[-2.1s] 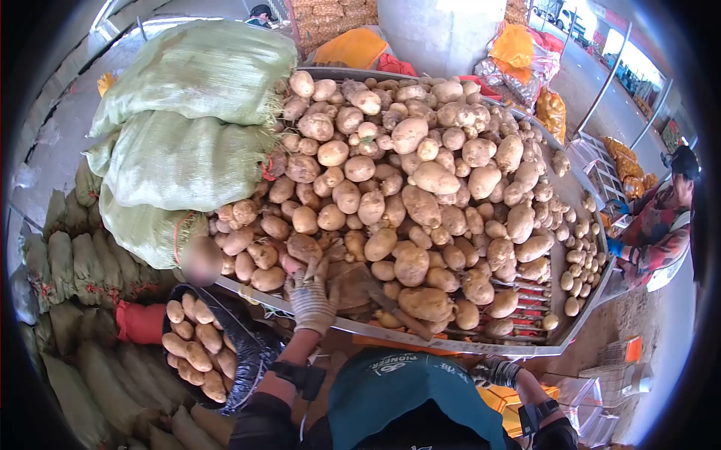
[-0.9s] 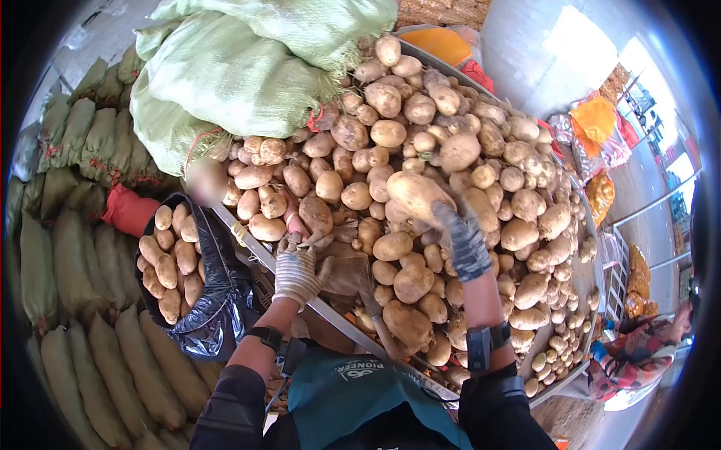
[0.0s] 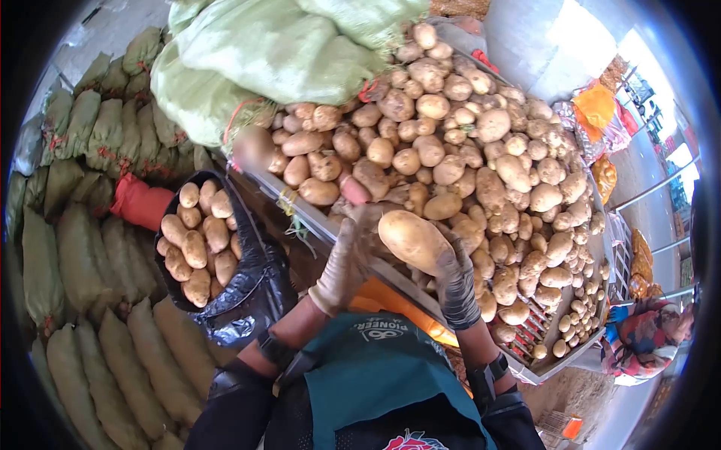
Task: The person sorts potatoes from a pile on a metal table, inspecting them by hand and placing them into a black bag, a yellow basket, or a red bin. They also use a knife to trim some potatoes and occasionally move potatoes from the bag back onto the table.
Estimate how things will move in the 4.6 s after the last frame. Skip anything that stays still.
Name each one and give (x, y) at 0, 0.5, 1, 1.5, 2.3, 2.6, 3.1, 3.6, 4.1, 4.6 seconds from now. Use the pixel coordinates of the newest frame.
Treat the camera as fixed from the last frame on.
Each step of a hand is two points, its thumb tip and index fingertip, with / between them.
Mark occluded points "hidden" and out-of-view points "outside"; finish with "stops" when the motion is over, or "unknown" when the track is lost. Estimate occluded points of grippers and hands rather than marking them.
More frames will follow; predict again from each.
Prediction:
large smooth oblong potato: (415, 241) (259, 261) (260, 286) (268, 272) (187, 282) (196, 290) (176, 230) stops
slim oblong potato: hidden hidden hidden hidden (172, 291) (175, 291) (184, 295) (188, 300) (184, 300) (181, 296)
left hand: (346, 220)/(387, 205) (219, 237)/(255, 220) (214, 251)/(238, 245) (213, 255)/(223, 248) (165, 294)/(164, 291) (171, 278)/(159, 278) (177, 278)/(166, 278) (174, 283)/(163, 281) (171, 282)/(162, 283) (298, 215)/(293, 186)
right hand: (443, 257)/(427, 231) (241, 297)/(234, 245) (227, 234)/(225, 247) (246, 264)/(254, 257) (166, 286)/(175, 265) (176, 296)/(178, 272) (225, 261)/(231, 256) (243, 256)/(249, 253) (280, 270)/(287, 261) (376, 256)/(378, 246)

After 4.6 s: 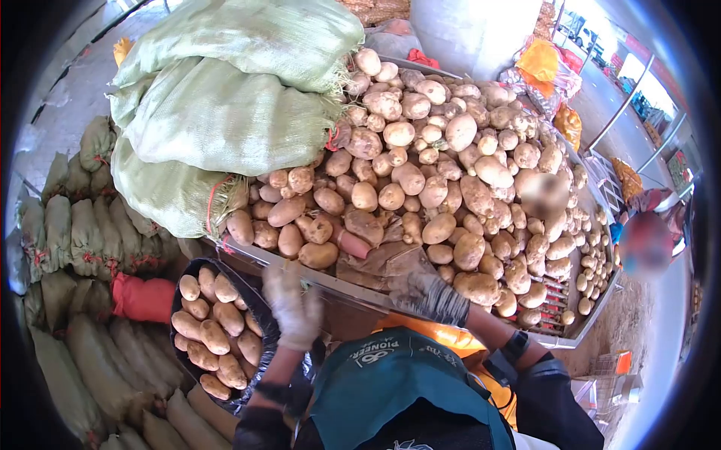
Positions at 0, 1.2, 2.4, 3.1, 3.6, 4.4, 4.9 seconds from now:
long potato with a knob: hidden (459, 223) (419, 251) stops
pale oval potato: (461, 132) (461, 132) (458, 130) (544, 247) hidden hidden hidden
large mottled potato: (383, 103) (383, 103) (383, 103) (383, 103) (383, 103) (412, 125) (445, 250)
left hand: (311, 288)/(297, 264) (371, 255)/(356, 224) (372, 255)/(354, 225) (368, 255)/(353, 225) (371, 255)/(350, 227) (371, 256)/(351, 225) (367, 249)/(351, 228)
right hand: (396, 302)/(393, 291) (489, 211)/(459, 216) (450, 145)/(462, 103) (529, 258)/(555, 224) (500, 230)/(511, 196) (439, 111)/(408, 113) (484, 228)/(435, 238)

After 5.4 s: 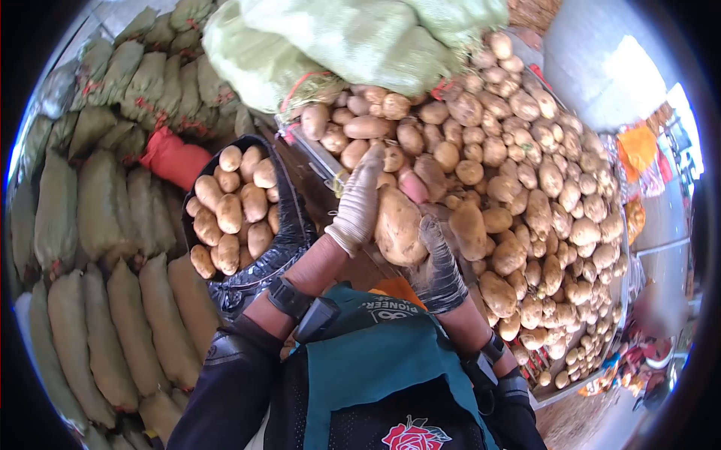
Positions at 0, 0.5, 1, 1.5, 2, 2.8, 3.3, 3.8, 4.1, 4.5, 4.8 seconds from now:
large mottled potato: (399, 225) (289, 229) (281, 231) (281, 243) (282, 218) (255, 213) (267, 212) stops
left hand: (375, 154)/(381, 149) (259, 199)/(293, 189) (244, 205)/(273, 196) (261, 223)/(284, 210) (263, 211)/(276, 211) (240, 247)/(222, 231) (240, 248)/(223, 232) (237, 247)/(220, 232) (210, 225)/(195, 210) (240, 205)/(229, 187) (365, 204)/(364, 168)
right hand: (431, 218)/(400, 206) (269, 263)/(277, 195) (274, 186)/(275, 200) (262, 265)/(247, 221) (268, 231)/(273, 202) (248, 223)/(247, 194) (253, 218)/(260, 195) (267, 190)/(276, 183) (370, 243)/(371, 245) (388, 294)/(390, 290) (446, 302)/(439, 295)

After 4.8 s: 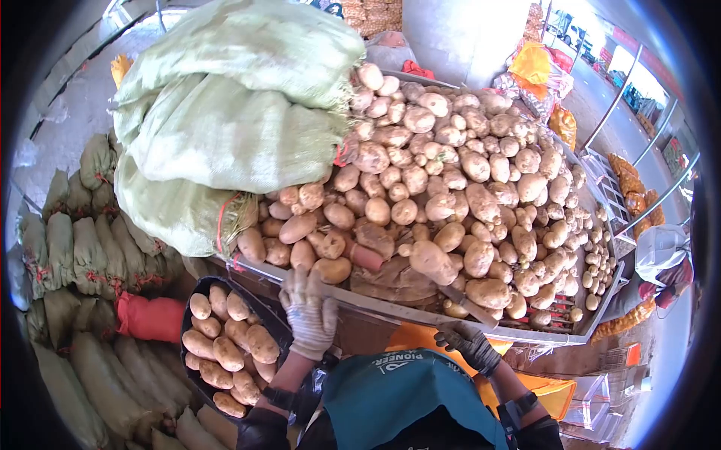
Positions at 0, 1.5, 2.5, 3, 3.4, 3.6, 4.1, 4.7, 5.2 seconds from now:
large round scabby potato: hidden (515, 124) (494, 134) (494, 134) (502, 130) (519, 133) (544, 183) (527, 249) (527, 268)
tan oblong potato: hidden (513, 99) (487, 104) (497, 104) stops
left hand: (333, 300)/(315, 272) (408, 258)/(392, 233) (406, 261)/(389, 234) (402, 262)/(387, 235) (403, 260)/(389, 232) (403, 262)/(387, 235) (405, 259)/(391, 233) stops
right hand: (448, 332)/(440, 328) (513, 126)/(516, 121) (495, 113)/(490, 93) (498, 114)/(500, 100) (516, 138)/(510, 114) (537, 133)/(530, 120) (584, 173)/(551, 168) (557, 234)/(532, 232) (549, 250)/(519, 252)

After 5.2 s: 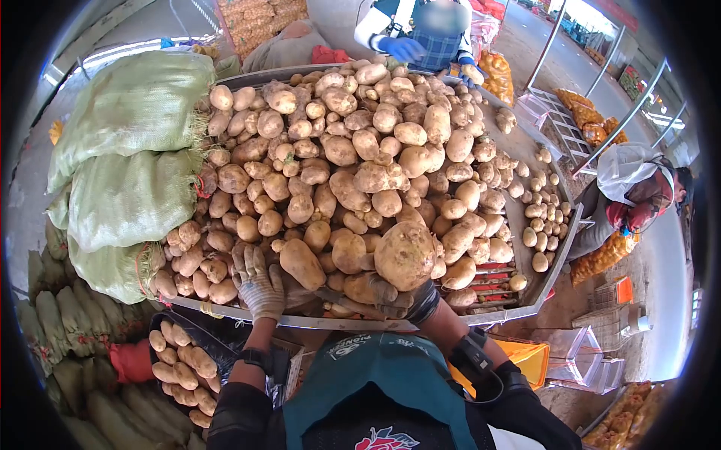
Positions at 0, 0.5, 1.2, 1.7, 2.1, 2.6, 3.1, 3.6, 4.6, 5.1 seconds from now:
large round scabby potato: (406, 255) (432, 268) (491, 336) (509, 383) hidden hidden hidden hidden hidden hidden
rough dirt-patched potato: hidden hidden hidden (487, 200) (487, 200) (495, 202) (515, 268) (536, 351) hidden hidden
plump potato with a bump: hidden hidden (457, 241) (457, 241) (457, 241) (457, 241) (457, 241) (457, 241) (456, 248) (494, 306)
right hand: (408, 239)/(364, 248) (437, 252)/(402, 273) (534, 329)/(514, 315) (536, 388)/(531, 388) (524, 234)/(526, 227) (496, 214)/(508, 195) (546, 278)/(520, 260) (550, 359)/(534, 351) (456, 264)/(454, 230) (520, 296)/(493, 277)

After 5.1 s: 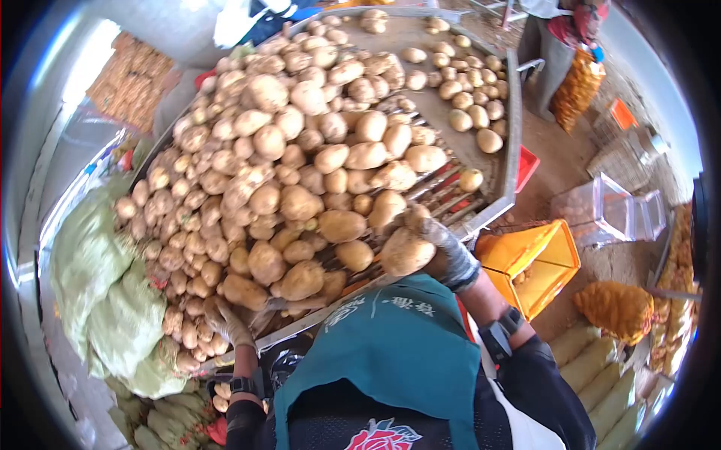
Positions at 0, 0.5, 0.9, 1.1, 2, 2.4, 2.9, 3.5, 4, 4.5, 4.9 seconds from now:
plump potato with a bump: (408, 250) (278, 320) (284, 344) (291, 350) (322, 346) (298, 343) (388, 327) (498, 307) (557, 278) hidden hidden
left hand: (225, 303)/(207, 301) (304, 327)/(243, 288) (288, 372)/(267, 312) (283, 376)/(279, 316) (332, 367)/(324, 318) (279, 355)/(302, 299) (378, 350)/(407, 273) (407, 282)/(410, 243) (367, 270)/(376, 245) (363, 273)/(368, 248) (371, 271)/(369, 244)
right hand: (430, 225)/(395, 211) (320, 312)/(300, 296) (285, 313)/(287, 309) (283, 319)/(286, 318) (323, 318)/(333, 312) (382, 269)/(378, 274) (415, 311)/(407, 307) (527, 304)/(503, 289) (554, 281)/(570, 273) (503, 356)/(499, 360) (534, 255)/(538, 254)

